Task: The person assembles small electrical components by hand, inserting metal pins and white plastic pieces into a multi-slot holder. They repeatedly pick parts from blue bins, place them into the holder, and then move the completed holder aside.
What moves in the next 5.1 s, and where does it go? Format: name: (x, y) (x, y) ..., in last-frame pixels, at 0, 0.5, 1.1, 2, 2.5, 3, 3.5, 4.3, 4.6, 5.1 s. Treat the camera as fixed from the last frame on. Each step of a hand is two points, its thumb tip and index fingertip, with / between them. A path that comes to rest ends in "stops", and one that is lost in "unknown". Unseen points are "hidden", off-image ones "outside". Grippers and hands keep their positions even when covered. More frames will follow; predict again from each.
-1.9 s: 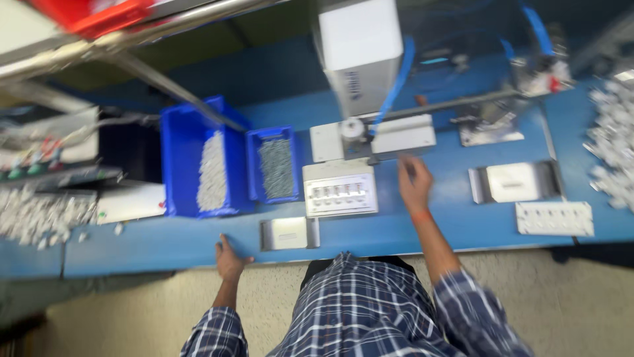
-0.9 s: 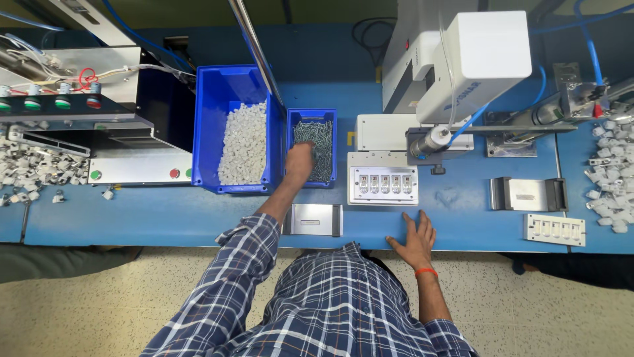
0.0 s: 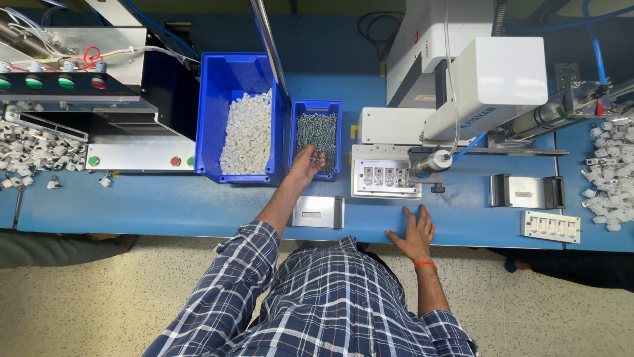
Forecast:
handful of metal pins: (317, 161) (316, 159) (319, 159) (316, 158) (319, 168) (315, 160) (330, 198) (343, 211) (342, 204) (342, 202)
left hand: (314, 146)/(315, 153) (316, 149)/(317, 150) (319, 150)/(325, 145) (311, 148)/(317, 146) (312, 156)/(322, 152) (304, 142)/(314, 143) (334, 197)/(342, 184) (346, 211)/(351, 195) (328, 188)/(349, 186) (340, 197)/(348, 182)
right hand: (387, 234)/(406, 208) (386, 235)/(406, 209) (386, 234)/(406, 208) (386, 235)/(406, 209) (386, 235)/(406, 208) (386, 236)/(406, 208) (379, 224)/(379, 216) (355, 210)/(356, 204) (334, 217)/(335, 210) (343, 212)/(348, 205)

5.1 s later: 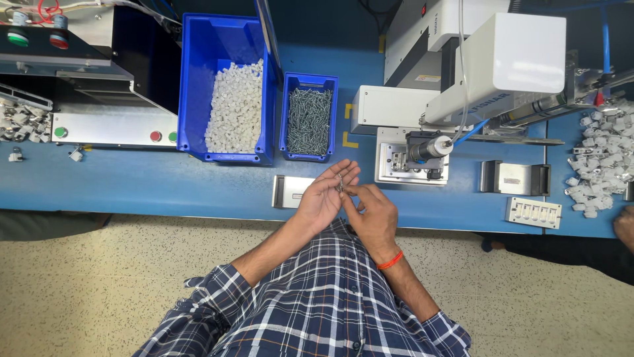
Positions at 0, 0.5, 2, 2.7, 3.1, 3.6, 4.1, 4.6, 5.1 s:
handful of metal pins: (340, 183) (344, 183) (340, 180) (342, 188) (342, 188) (331, 194) (335, 195) stops
right hand: (342, 195)/(347, 188) (353, 188)/(356, 183) (334, 200)/(342, 191) (347, 195)/(349, 194) (347, 200)/(349, 198) (414, 173)/(418, 167) (430, 159)/(431, 157) stops

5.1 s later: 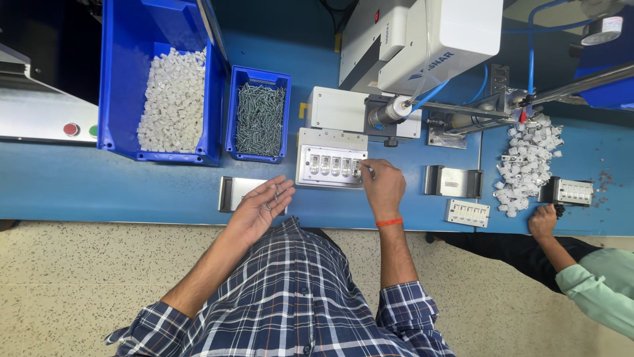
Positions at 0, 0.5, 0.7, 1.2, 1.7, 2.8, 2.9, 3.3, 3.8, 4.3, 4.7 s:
handful of metal pins: (270, 203) (275, 202) (283, 205) (284, 210) (276, 205) (271, 206) (270, 205) (271, 206) (270, 207) (266, 205) (264, 204)
left hand: (273, 188)/(283, 178) (276, 191)/(288, 182) (283, 193)/(297, 186) (291, 192)/(305, 186) (280, 190)/(293, 182) (280, 200)/(289, 186) (279, 202)/(289, 186) (277, 204)/(288, 181) (280, 205)/(287, 173) (293, 214)/(288, 166) (270, 189)/(275, 176)
right hand: (363, 167)/(363, 163) (329, 185)/(333, 177) (294, 205)/(296, 195) (332, 182)/(334, 175) (341, 167)/(344, 163) (334, 166)/(336, 163) (332, 166)/(335, 163) (329, 166)/(330, 163) (323, 165)/(331, 159) (289, 212)/(289, 203) (319, 174)/(322, 167)

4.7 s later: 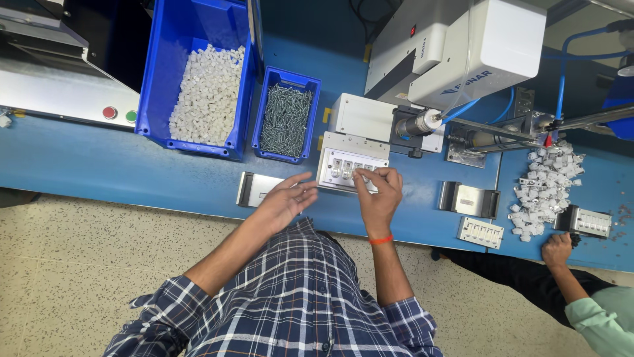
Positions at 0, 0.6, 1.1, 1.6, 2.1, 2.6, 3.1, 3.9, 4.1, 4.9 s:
white five-slot holder: (356, 172) (356, 172) (356, 172) (356, 172) (356, 172) (356, 172) (356, 168) (285, 190) (286, 189) (277, 191)
left hand: (303, 188)/(307, 176) (287, 194)/(295, 186) (308, 183)/(319, 180) (307, 181)/(319, 173) (277, 179)/(287, 173) (272, 178)/(282, 171) (264, 177)/(273, 170) (239, 135)/(233, 117) (239, 134)/(235, 118) (219, 96)/(227, 93)
right hand: (354, 177)/(358, 171) (350, 171)/(353, 166) (321, 199)/(325, 188) (337, 185)/(339, 177) (344, 167)/(346, 163) (346, 164)/(348, 160) (353, 189)/(357, 150) (279, 207)/(280, 174) (281, 206)/(280, 174) (277, 201)/(286, 186)

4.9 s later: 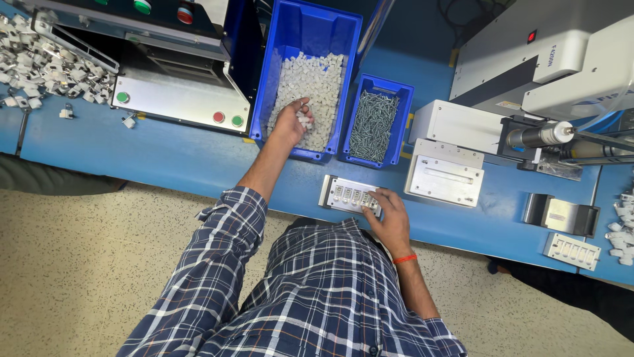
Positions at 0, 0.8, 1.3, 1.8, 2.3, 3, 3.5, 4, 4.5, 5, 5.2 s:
handful of small white plastic pieces: (304, 117) (304, 129) (298, 123) (340, 199) (370, 218) (342, 210) (340, 209) (353, 207) hidden hidden hidden
left hand: (302, 101)/(308, 98) (302, 119)/(307, 117) (301, 122)/(301, 111) (349, 183)/(356, 179) (378, 207)/(382, 214) (343, 198)/(346, 200) (343, 196)/(352, 198) (355, 197)/(364, 197) (362, 202)/(365, 211) (351, 199)/(358, 203) (347, 197)/(349, 204)
right hand: (363, 208)/(371, 193) (380, 214)/(382, 200) (388, 217)/(390, 203) (388, 210)/(387, 198) (382, 215)/(382, 205) (384, 200)/(383, 196) (382, 199)/(381, 196) (376, 210)/(379, 198) (367, 213)/(366, 203) (377, 202)/(375, 197) (375, 202)/(375, 196)

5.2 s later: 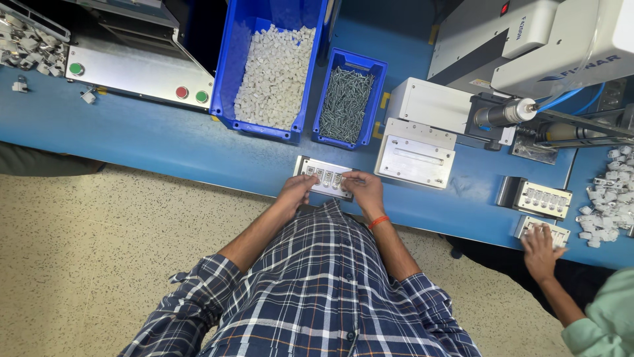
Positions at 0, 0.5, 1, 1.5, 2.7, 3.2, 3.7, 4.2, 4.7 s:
handful of small white plastic pieces: hidden hidden hidden (317, 184) hidden hidden (294, 180) (299, 180) (288, 179)
left hand: (316, 177)/(318, 184) (303, 179)/(310, 177) (303, 171)/(313, 173) (317, 174)/(326, 173) (297, 176)/(304, 174) (297, 181)/(302, 177) (292, 173)/(300, 175) (299, 178)/(302, 181) (278, 177)/(286, 173)
right hand: (344, 183)/(343, 176) (341, 177)/(341, 174) (339, 178)/(341, 174) (320, 182)/(323, 171) (334, 172)/(335, 169) (334, 173)/(335, 169) (325, 174)/(328, 165) (297, 183)/(299, 173) (328, 178)/(326, 171)

